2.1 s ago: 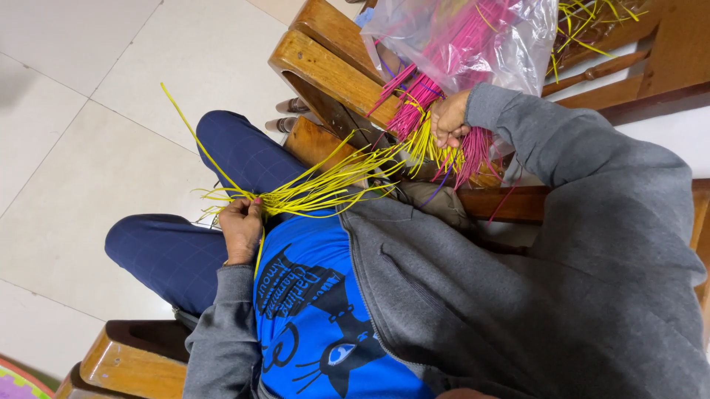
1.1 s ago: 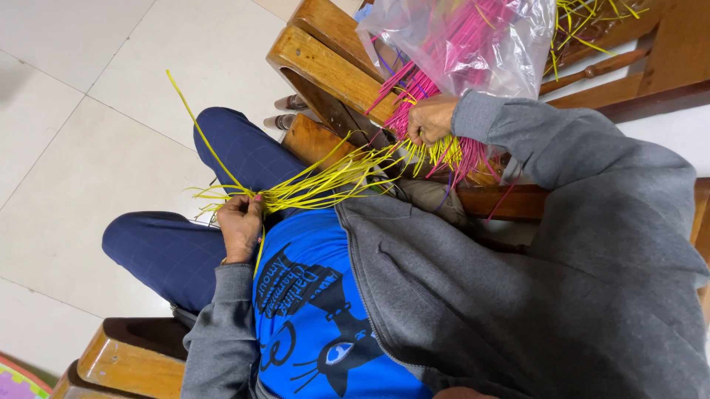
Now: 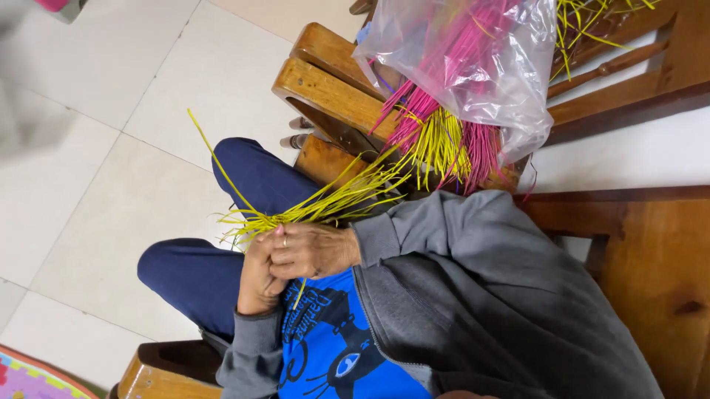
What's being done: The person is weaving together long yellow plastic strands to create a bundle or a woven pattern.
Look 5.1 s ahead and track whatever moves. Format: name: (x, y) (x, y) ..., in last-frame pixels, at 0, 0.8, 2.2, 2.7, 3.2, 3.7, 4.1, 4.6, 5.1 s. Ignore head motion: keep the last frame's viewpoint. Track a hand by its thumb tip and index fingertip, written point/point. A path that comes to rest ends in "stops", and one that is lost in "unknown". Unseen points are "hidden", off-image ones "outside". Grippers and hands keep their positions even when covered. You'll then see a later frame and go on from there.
woven bundle of yellow plastic strands: (277, 223) (268, 232) (259, 256) (259, 256) (259, 256) (259, 256) (259, 256) (259, 256) (283, 226)
single long yellow plastic strand: hidden hidden (63, 150) (163, 243) (143, 298) (219, 233) (225, 234) (198, 268) (274, 208)
left hand: (274, 224)/(284, 236) (269, 256)/(278, 249) (219, 258)/(222, 253) (216, 262)/(217, 255) (119, 360)/(151, 345) (212, 248)/(213, 243) (230, 235)/(240, 244) (233, 255)/(239, 250) (266, 226)/(268, 223)
right hand: (280, 268)/(277, 267) (280, 235)/(283, 239) (252, 217)/(251, 214) (248, 229)/(246, 224) (279, 178)/(276, 181) (242, 231)/(228, 214) (228, 237)/(219, 232) (284, 154)/(272, 155) (296, 212)/(289, 209)

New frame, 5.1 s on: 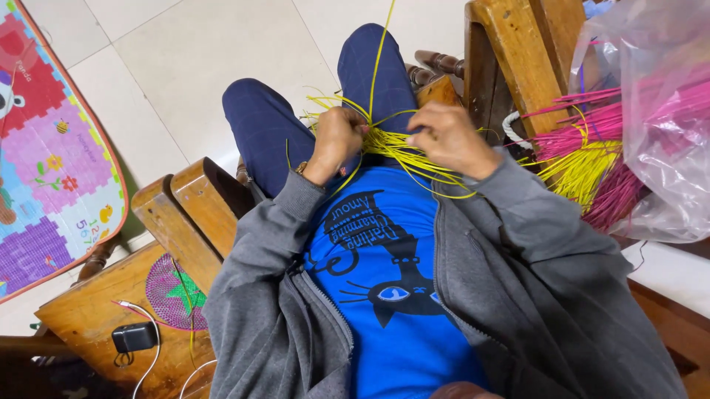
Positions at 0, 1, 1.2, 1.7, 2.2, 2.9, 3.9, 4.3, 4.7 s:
woven bundle of yellow plastic strands: (375, 139) (370, 135) (369, 135) (368, 138) (373, 136) (374, 138) (369, 125) stops
single long yellow plastic strand: (388, 116) (407, 167) (400, 168) hidden hidden hidden hidden hidden hidden
left hand: (362, 127)/(365, 126) (362, 133)/(368, 136) (362, 134)/(368, 136) (364, 137)/(370, 135) (371, 135)/(369, 135) (370, 139)/(374, 142) (370, 127)/(373, 132) (360, 122)/(354, 123) (363, 128)/(366, 129)
right hand: (413, 133)/(411, 127) (371, 136)/(364, 124) (366, 129)/(364, 123) (370, 139)/(359, 143) (370, 122)/(366, 122) (382, 151)/(384, 156) (376, 130)/(369, 130) (376, 126)/(371, 124) (378, 131)/(374, 124)

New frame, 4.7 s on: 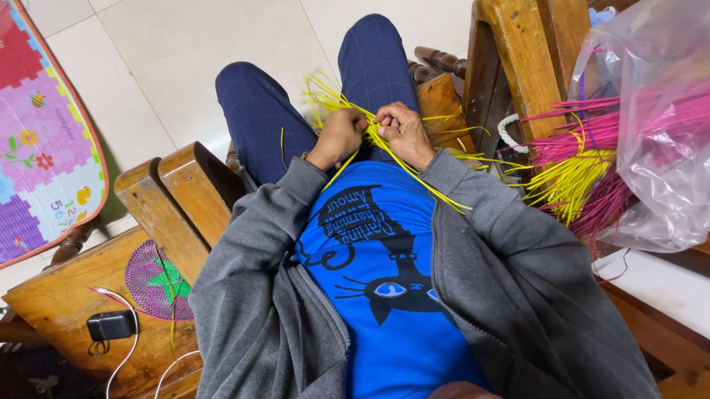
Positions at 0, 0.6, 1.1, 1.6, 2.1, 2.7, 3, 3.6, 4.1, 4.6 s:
left hand: (363, 124)/(366, 126) (369, 121)/(368, 123) (372, 125)/(373, 127) (372, 129)/(376, 133) (376, 127)/(377, 128) (377, 126)/(379, 129) (375, 126)/(378, 129) (381, 129)/(378, 128) (375, 126)/(377, 129) (370, 130)/(377, 128)
right hand: (380, 129)/(375, 121) (379, 127)/(375, 117) (370, 152)/(374, 157) (392, 139)/(384, 139) (394, 135)/(387, 132) (393, 137)/(389, 135) (389, 141)/(384, 137) (379, 119)/(374, 122) (372, 117)/(369, 112) (388, 137)/(388, 140)

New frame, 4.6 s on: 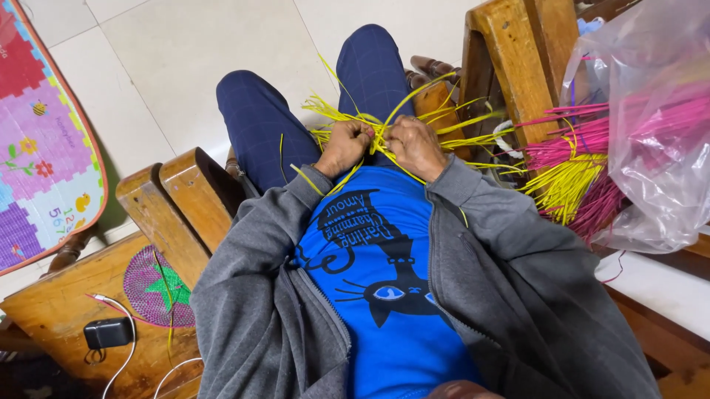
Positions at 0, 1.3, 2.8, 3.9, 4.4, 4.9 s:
woven bundle of yellow plastic strands: (378, 134) (368, 134) (352, 100) (353, 101) (343, 105) (350, 117)
left hand: (368, 137)/(375, 134) (374, 140)/(376, 139) (355, 102)/(352, 101) (352, 100)/(352, 92) (339, 102)/(341, 100) (345, 108)/(342, 117)
right hand: (386, 143)/(386, 145) (368, 132)/(371, 140) (355, 100)/(354, 90) (355, 98)/(348, 95) (344, 95)/(345, 98) (282, 146)/(280, 149)

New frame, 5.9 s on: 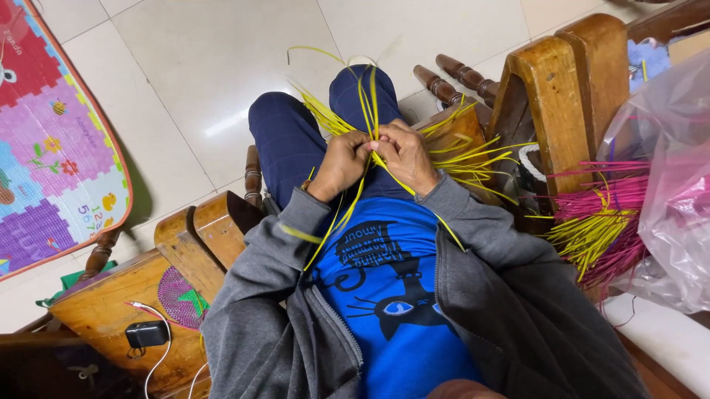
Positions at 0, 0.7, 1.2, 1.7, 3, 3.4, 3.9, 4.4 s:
woven bundle of yellow plastic strands: (373, 150) (377, 151) (382, 154) (382, 153) (374, 163) (374, 163) (367, 159) (373, 164)
left hand: (370, 144)/(373, 147) (371, 150)/(374, 153) (372, 152)/(373, 153) (371, 154)/(376, 156) (368, 161)/(367, 166) (370, 160)/(369, 150) (346, 157)/(343, 160) (366, 156)/(368, 160)
right hand: (372, 142)/(372, 136) (379, 159)/(377, 162) (387, 133)/(387, 137) (371, 187)/(374, 192) (384, 157)/(379, 153) (375, 159)/(375, 157) (375, 152)/(363, 151) (377, 167)/(378, 158)

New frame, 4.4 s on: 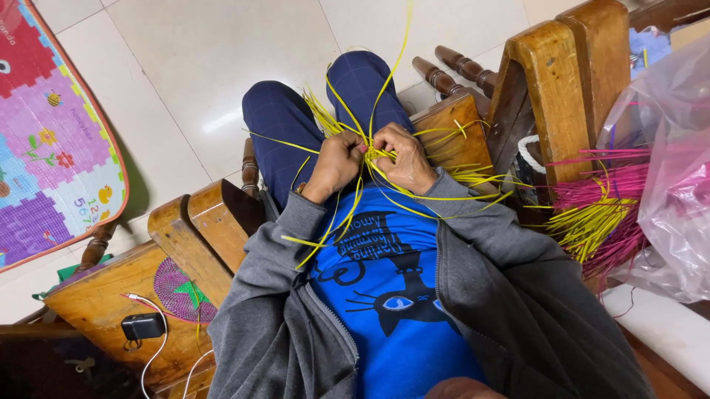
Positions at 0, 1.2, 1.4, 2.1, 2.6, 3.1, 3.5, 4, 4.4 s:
woven bundle of yellow plastic strands: (371, 154) (374, 164) (382, 162) (373, 162) (378, 164) (377, 146) (364, 140) stops
left hand: (364, 147)/(365, 150) (366, 157)/(372, 158) (378, 160)/(375, 160) (364, 156)/(372, 156) (369, 160)/(373, 163) (362, 144)/(360, 146) (354, 139)/(355, 146) (360, 142)/(355, 138) (355, 133)/(354, 139)
right hand: (374, 157)/(375, 147) (375, 162)/(370, 164) (382, 139)/(381, 143) (370, 171)/(375, 176) (385, 168)/(389, 174) (387, 119)/(380, 127) (372, 140)/(367, 143) (364, 138)/(352, 135) (361, 140)/(356, 140)

